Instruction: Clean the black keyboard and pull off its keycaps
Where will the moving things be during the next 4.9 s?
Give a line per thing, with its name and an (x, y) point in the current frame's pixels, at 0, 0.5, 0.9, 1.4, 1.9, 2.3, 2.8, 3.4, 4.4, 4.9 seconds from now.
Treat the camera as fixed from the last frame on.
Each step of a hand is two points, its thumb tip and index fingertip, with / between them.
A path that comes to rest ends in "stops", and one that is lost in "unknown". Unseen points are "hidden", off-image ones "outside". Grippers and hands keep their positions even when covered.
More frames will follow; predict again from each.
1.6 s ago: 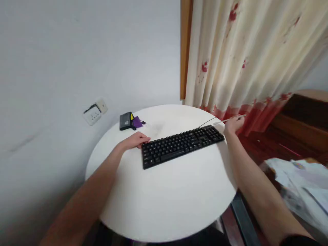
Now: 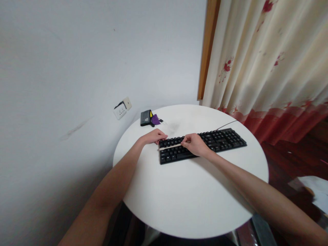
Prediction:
white toothbrush: (174, 146) (185, 143) (184, 143) (188, 142) (187, 143) (193, 141) (187, 143) (190, 142) (229, 135) (246, 131)
right hand: (182, 143)/(183, 146) (192, 140)/(193, 142) (190, 139)/(195, 142) (194, 139)/(199, 141) (193, 140)/(199, 141) (199, 138)/(204, 140) (193, 140)/(198, 141) (195, 139)/(201, 140) (234, 132)/(242, 133) (254, 122)/(263, 126)

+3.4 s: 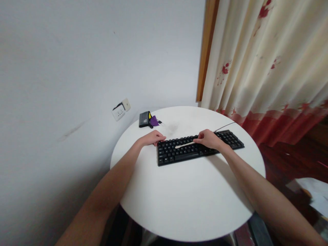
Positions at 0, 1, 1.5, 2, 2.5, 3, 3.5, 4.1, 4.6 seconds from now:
white toothbrush: (189, 143) (228, 137) (244, 132) (217, 135) (186, 139) (167, 152) (176, 150) (170, 152) (185, 148)
right hand: (194, 140)/(199, 142) (233, 134)/(240, 135) (252, 124)/(260, 128) unknown

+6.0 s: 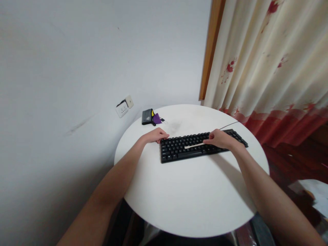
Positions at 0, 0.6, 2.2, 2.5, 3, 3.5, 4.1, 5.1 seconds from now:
white toothbrush: (198, 144) (202, 143) (262, 122) (221, 124) (170, 153) (181, 150) (181, 151) (188, 149)
right hand: (204, 142)/(211, 144) (209, 140)/(215, 141) (271, 120)/(278, 124) (228, 121)/(233, 125) (175, 147)/(181, 150) (186, 146)/(193, 148) (187, 147)/(194, 149) (194, 145)/(201, 147)

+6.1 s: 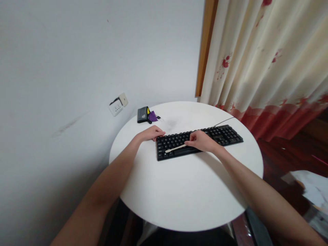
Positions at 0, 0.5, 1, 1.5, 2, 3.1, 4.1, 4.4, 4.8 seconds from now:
white toothbrush: (180, 147) (183, 146) (181, 147) (184, 146) (181, 146) (187, 145) (200, 143) (194, 144) (209, 141)
right hand: (186, 143)/(192, 145) (189, 142)/(195, 144) (187, 143)/(193, 145) (189, 142)/(196, 144) (187, 143)/(194, 145) (192, 141)/(197, 142) (205, 140)/(212, 139) (198, 140)/(205, 140) (214, 138)/(222, 139)

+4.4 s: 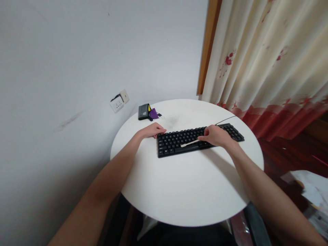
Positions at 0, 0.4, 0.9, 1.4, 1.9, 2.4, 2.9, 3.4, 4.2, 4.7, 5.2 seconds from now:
white toothbrush: (194, 141) (210, 139) (232, 135) (249, 131) (252, 118) (170, 156) (180, 155) (201, 151) (253, 145) (268, 136) (245, 133)
right hand: (199, 138)/(206, 138) (215, 136)/(222, 137) (237, 132)/(244, 134) (253, 129)/(263, 129) (258, 117)/(267, 121) (180, 154)/(182, 158) (188, 156)/(194, 160) (210, 152)/(215, 156) (264, 148)/(268, 152) (278, 141)/(280, 147) (250, 135)/(248, 140)

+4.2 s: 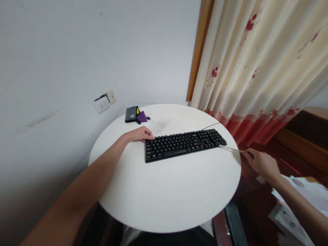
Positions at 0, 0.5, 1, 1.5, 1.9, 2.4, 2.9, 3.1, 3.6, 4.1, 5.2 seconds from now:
white toothbrush: (234, 150) (246, 142) (227, 139) (237, 149) (229, 146) (134, 164) (156, 157) (194, 120) (203, 115) hidden (200, 114)
left hand: (155, 139)/(152, 141) (155, 139)/(152, 141) (154, 139)/(152, 141) (154, 139)/(152, 141) (155, 137)/(149, 141) (154, 139)/(149, 142) (153, 139)/(148, 142) (153, 138)/(148, 141) (154, 137)/(150, 141) (153, 136)/(151, 139) (143, 125)/(144, 126)
right hand: (242, 153)/(245, 156) (252, 146)/(254, 151) (231, 140)/(230, 145) (241, 151)/(244, 160) (236, 152)/(236, 159) (151, 175)/(144, 175) (171, 161)/(164, 151) (199, 123)/(198, 124) (209, 117)/(210, 115) unknown

